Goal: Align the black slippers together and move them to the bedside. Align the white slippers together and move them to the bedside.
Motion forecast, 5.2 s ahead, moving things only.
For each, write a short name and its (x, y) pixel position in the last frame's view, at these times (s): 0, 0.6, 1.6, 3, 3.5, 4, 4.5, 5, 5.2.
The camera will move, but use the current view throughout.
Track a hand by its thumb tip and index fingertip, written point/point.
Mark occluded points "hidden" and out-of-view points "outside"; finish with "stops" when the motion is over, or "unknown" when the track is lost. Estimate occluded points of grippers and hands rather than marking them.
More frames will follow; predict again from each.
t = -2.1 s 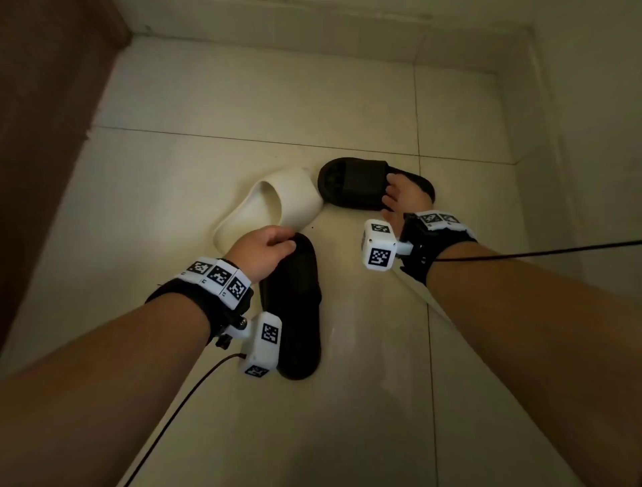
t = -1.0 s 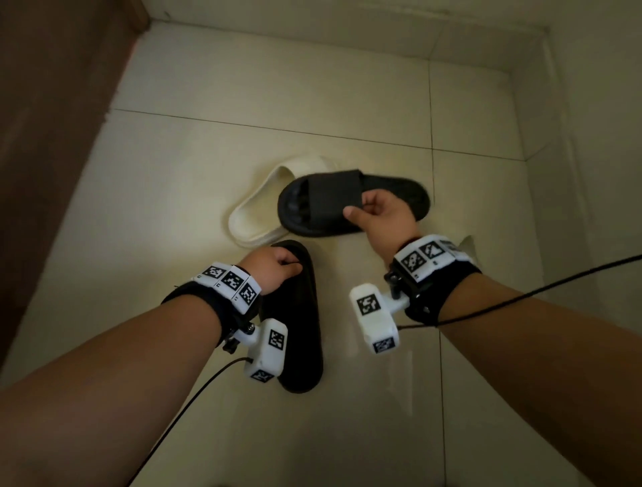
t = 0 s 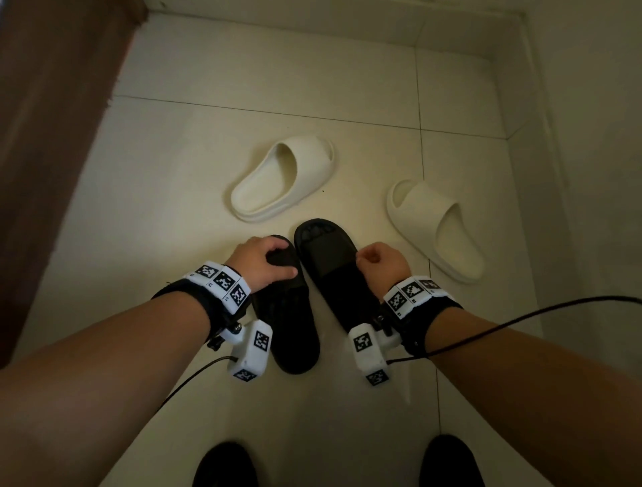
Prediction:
black slipper: (286, 304) (272, 292) (273, 285) (140, 299) (102, 314) (90, 303) stops
black slipper: (338, 276) (325, 294) (330, 291) (137, 365) (108, 370) (37, 350) stops
white slipper: (435, 230) (435, 230) (435, 230) (435, 230) (435, 230) (435, 230) (435, 230) (427, 228) (391, 236)
left hand: (296, 271)/(285, 244) (281, 283)/(282, 236) (312, 260)/(315, 266) (129, 315)/(123, 317) (102, 332)/(98, 346) (227, 236)/(218, 229) (304, 229)/(297, 223) (340, 254)/(338, 250) (336, 266)/(332, 253)
right hand: (359, 259)/(355, 260) (344, 289)/(345, 273) (338, 265)/(334, 244) (166, 338)/(175, 310) (181, 304)/(176, 306) (288, 226)/(273, 231) (423, 202)/(423, 201) (421, 208)/(419, 220) (395, 238)/(408, 219)

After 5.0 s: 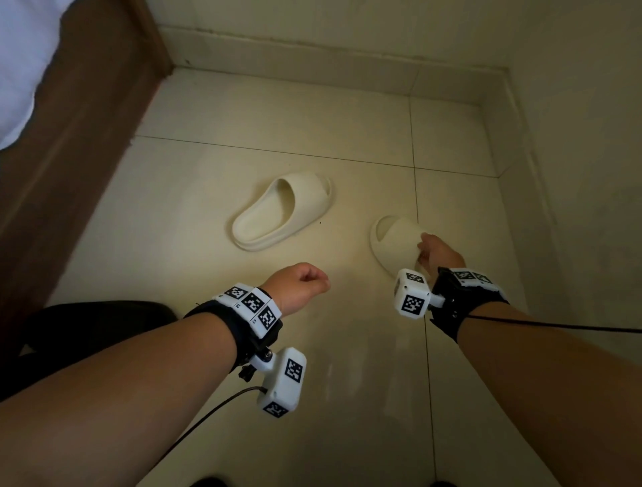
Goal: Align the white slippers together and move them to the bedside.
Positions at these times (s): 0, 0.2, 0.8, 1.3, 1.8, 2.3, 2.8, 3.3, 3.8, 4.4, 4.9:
white slipper: (282, 210) (282, 210) (282, 210) (282, 210) (282, 210) (286, 218) (283, 238) (280, 247) (278, 249) (245, 255) (225, 246)
white slipper: (416, 259) (382, 266) (301, 286) (211, 262) (197, 242) (202, 241) (208, 240) (229, 234) (237, 215) (276, 218) (252, 205)
left hand: (330, 282)/(328, 278) (326, 293)/(323, 281) (304, 298)/(278, 256) (178, 238)/(172, 208) (177, 217)/(175, 188) (199, 228)/(193, 213) (238, 224)/(231, 227) (254, 234)/(253, 230) (253, 211)/(265, 215) (274, 232)/(269, 222) (252, 220)/(247, 216)
right hand: (409, 240)/(409, 251) (385, 268)/(399, 250) (293, 286)/(310, 287) (306, 253)/(303, 254) (269, 240)/(274, 219) (285, 236)/(298, 223) (284, 255)/(298, 238) (280, 267)/(293, 246) (303, 244)/(317, 219) (291, 257)/(299, 252) (268, 254)/(285, 236)

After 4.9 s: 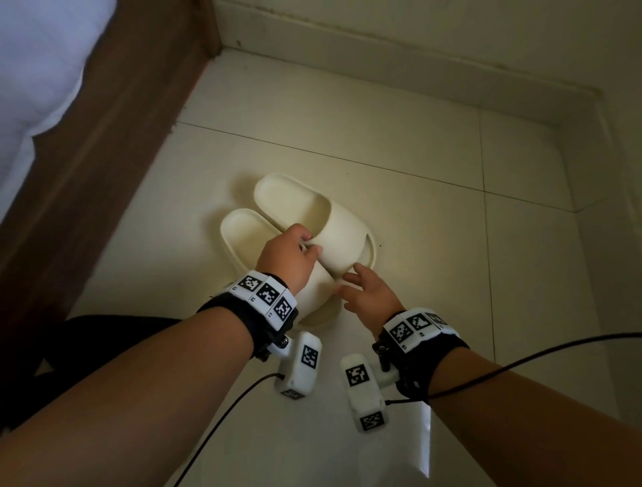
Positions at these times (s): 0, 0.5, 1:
white slipper: (278, 266) (193, 273) (171, 270)
white slipper: (315, 223) (213, 218) (184, 214)
left hand: (316, 241)/(308, 234) (216, 232)/(207, 228) (189, 229)/(177, 226)
right hand: (333, 284)/(348, 261) (246, 264)/(250, 249) (244, 256)/(241, 254)

